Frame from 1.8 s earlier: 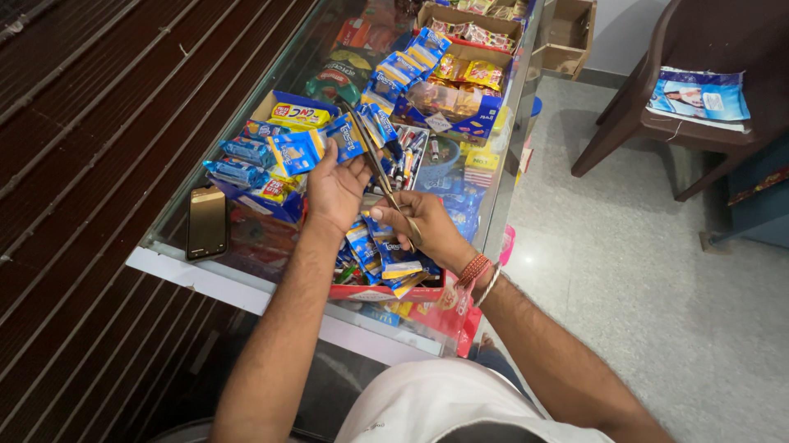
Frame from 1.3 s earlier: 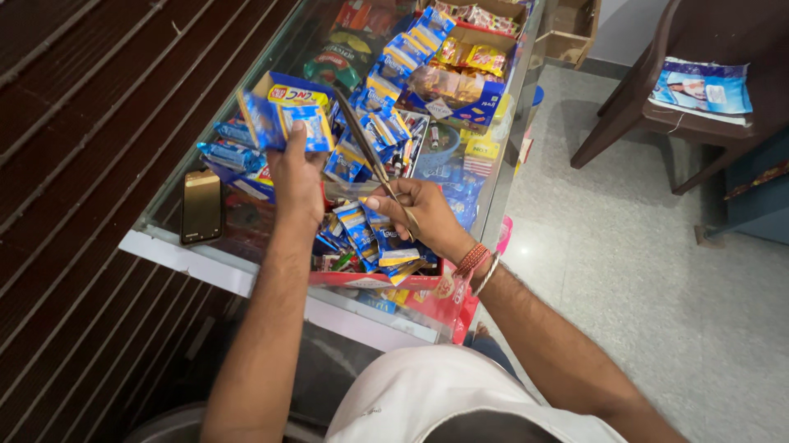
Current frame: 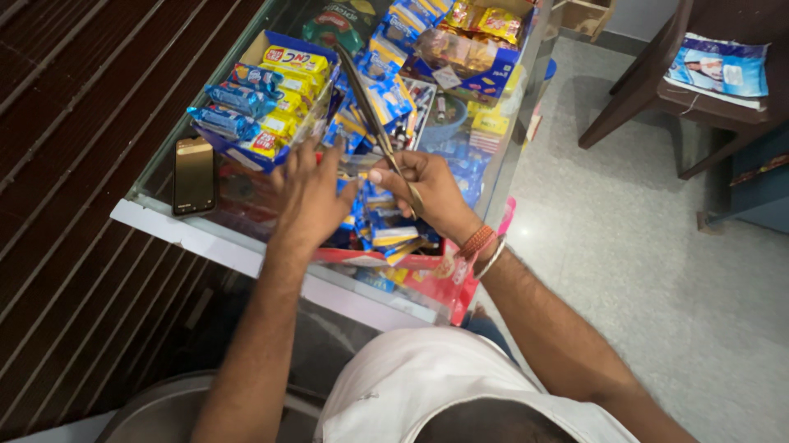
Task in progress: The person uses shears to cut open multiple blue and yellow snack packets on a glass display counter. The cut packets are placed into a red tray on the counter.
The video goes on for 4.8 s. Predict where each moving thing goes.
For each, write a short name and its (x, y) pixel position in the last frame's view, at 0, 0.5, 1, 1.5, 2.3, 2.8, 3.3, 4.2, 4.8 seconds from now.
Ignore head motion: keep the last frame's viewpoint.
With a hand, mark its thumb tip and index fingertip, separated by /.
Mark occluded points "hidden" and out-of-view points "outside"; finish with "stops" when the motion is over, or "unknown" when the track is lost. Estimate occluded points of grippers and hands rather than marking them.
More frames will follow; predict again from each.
metal shears with brass handles: (383, 140) (390, 132) (390, 132) (390, 134) (386, 132) (384, 137) (384, 128) (367, 141) (351, 150)
long strip of blue and yellow packets: (388, 62) (388, 62) (394, 35) (388, 23) (370, 30) (364, 30) (363, 31) (354, 22) (348, 18)
short blue and yellow packet section: (349, 221) (333, 205) stops
short blue and yellow packet section: hidden hidden hidden (353, 101) (341, 109) (328, 105) (329, 104) (281, 93) (266, 87)
left hand: (359, 185)/(339, 142) (355, 141)/(336, 112) (375, 120)/(356, 89) (344, 88)/(332, 88) (325, 93)/(312, 97) (302, 93)/(296, 93) (309, 93)/(294, 93) (259, 94)/(246, 87) (254, 97)/(239, 84)
right hand: (375, 178)/(376, 176) (379, 165)/(382, 171) (378, 166)/(380, 167) (378, 167)/(380, 168) (377, 172)/(378, 171) (374, 178)/(377, 171) (378, 173)/(379, 171) (372, 188)/(372, 189) (368, 197)/(378, 205)

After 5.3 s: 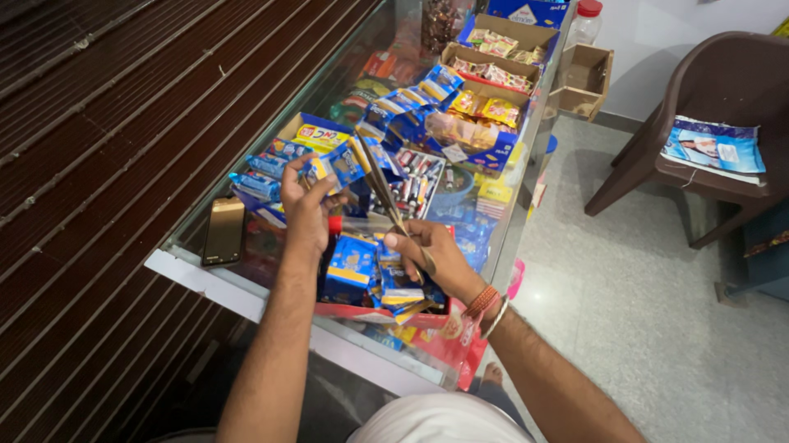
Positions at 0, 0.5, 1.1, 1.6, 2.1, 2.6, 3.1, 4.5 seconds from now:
long strip of blue and yellow packets: (385, 117) (386, 123) (393, 119) (394, 118) (396, 116) (393, 113) (395, 114) (403, 143)
short blue and yellow packet section: (333, 170) (339, 175) (342, 173) (342, 173) (338, 172) (335, 172) (335, 175) (348, 234)
left hand: (333, 177)/(314, 156) (342, 181)/(324, 161) (342, 180)/(325, 161) (342, 179)/(325, 160) (338, 180)/(322, 160) (334, 179)/(317, 160) (334, 181)/(317, 162) (343, 226)/(331, 210)

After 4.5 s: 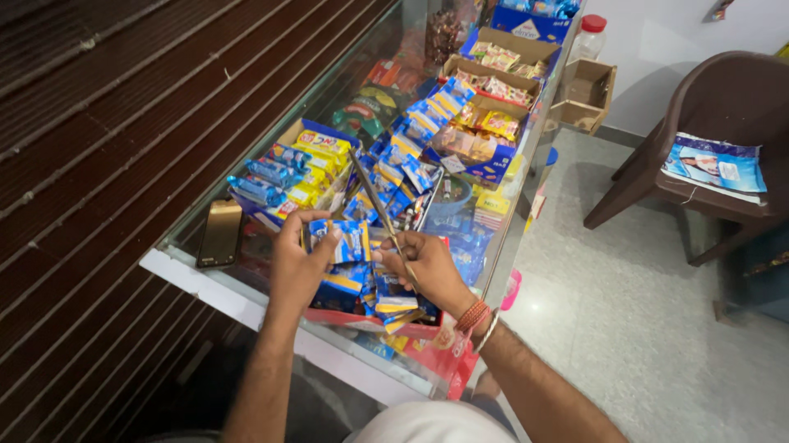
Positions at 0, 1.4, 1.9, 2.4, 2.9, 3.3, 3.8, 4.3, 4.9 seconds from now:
long strip of blue and yellow packets: (404, 148) (404, 148) (404, 148) (404, 148) (404, 148) (410, 142) (408, 138) (395, 116) (391, 115)
short blue and yellow packet section: (341, 241) (340, 265) (348, 270) (352, 273) (344, 272) stops
left hand: (338, 232)/(327, 216) (356, 279)/(326, 248) (361, 274)/(337, 254) (366, 264)/(338, 246) (380, 192)/(378, 184) (382, 216)/(363, 179) (376, 195)/(355, 144) (342, 136)/(334, 106) (312, 138)/(317, 79)

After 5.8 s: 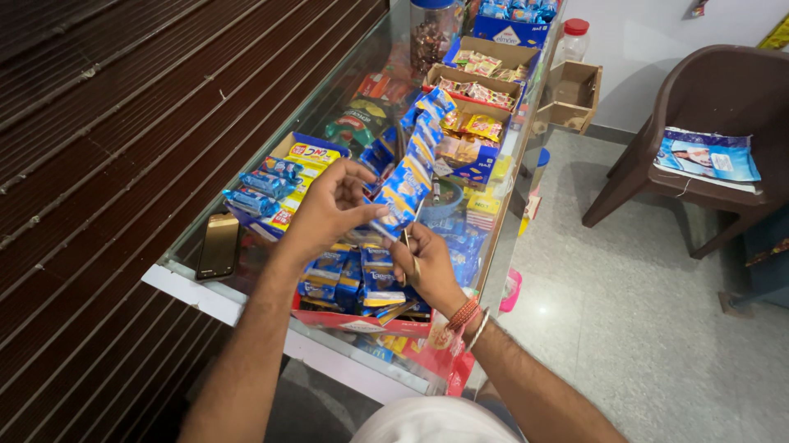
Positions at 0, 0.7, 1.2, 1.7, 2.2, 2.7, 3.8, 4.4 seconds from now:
metal shears with brass handles: (411, 250) (413, 193) (383, 217) (384, 214) (383, 224) (381, 218) (376, 223) (363, 229)
long strip of blue and yellow packets: (407, 166) (403, 162) (372, 92) (370, 116) (371, 131) (397, 165) (386, 156) (381, 151)
short blue and yellow packet section: hidden hidden hidden hidden hidden (328, 218) (310, 223) (285, 205)
left hand: (382, 212)/(372, 183) (339, 208)/(338, 197) (307, 131)/(307, 124) (319, 185)/(326, 134) (324, 178)/(334, 160) (333, 200)/(335, 179) (318, 208)/(326, 184) (288, 199)/(294, 161)
right hand: (385, 242)/(397, 250) (388, 235)/(400, 245) (373, 258)/(379, 247) (375, 258)/(379, 246) (372, 261)/(376, 250) (372, 259)/(376, 247) (368, 261)/(372, 253) (366, 272)/(368, 261)

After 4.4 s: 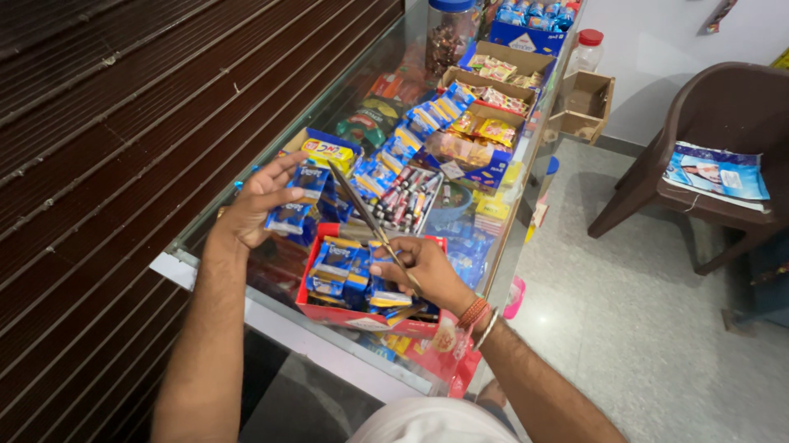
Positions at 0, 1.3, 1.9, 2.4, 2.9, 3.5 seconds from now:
short blue and yellow packet section: (297, 201) (288, 194) (296, 206) (306, 212) (310, 213) (318, 218)
left hand: (301, 194)/(308, 157) (285, 187)/(295, 142) (299, 204)/(313, 154) (307, 211)/(319, 162) (315, 213)/(324, 167) (324, 215)/(332, 171)

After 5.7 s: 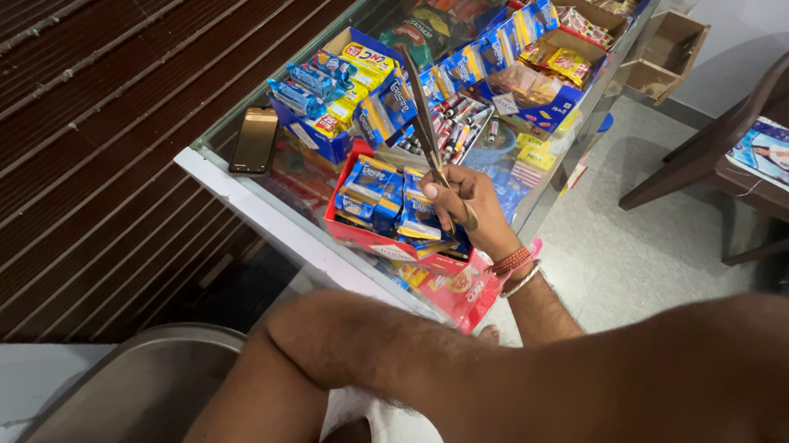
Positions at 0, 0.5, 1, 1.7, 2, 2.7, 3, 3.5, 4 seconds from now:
metal shears with brass handles: (430, 148) (412, 69) (433, 148) (426, 146) stops
long strip of blue and yellow packets: (459, 70) (459, 70) (472, 60) (472, 57) (471, 54) (473, 60) stops

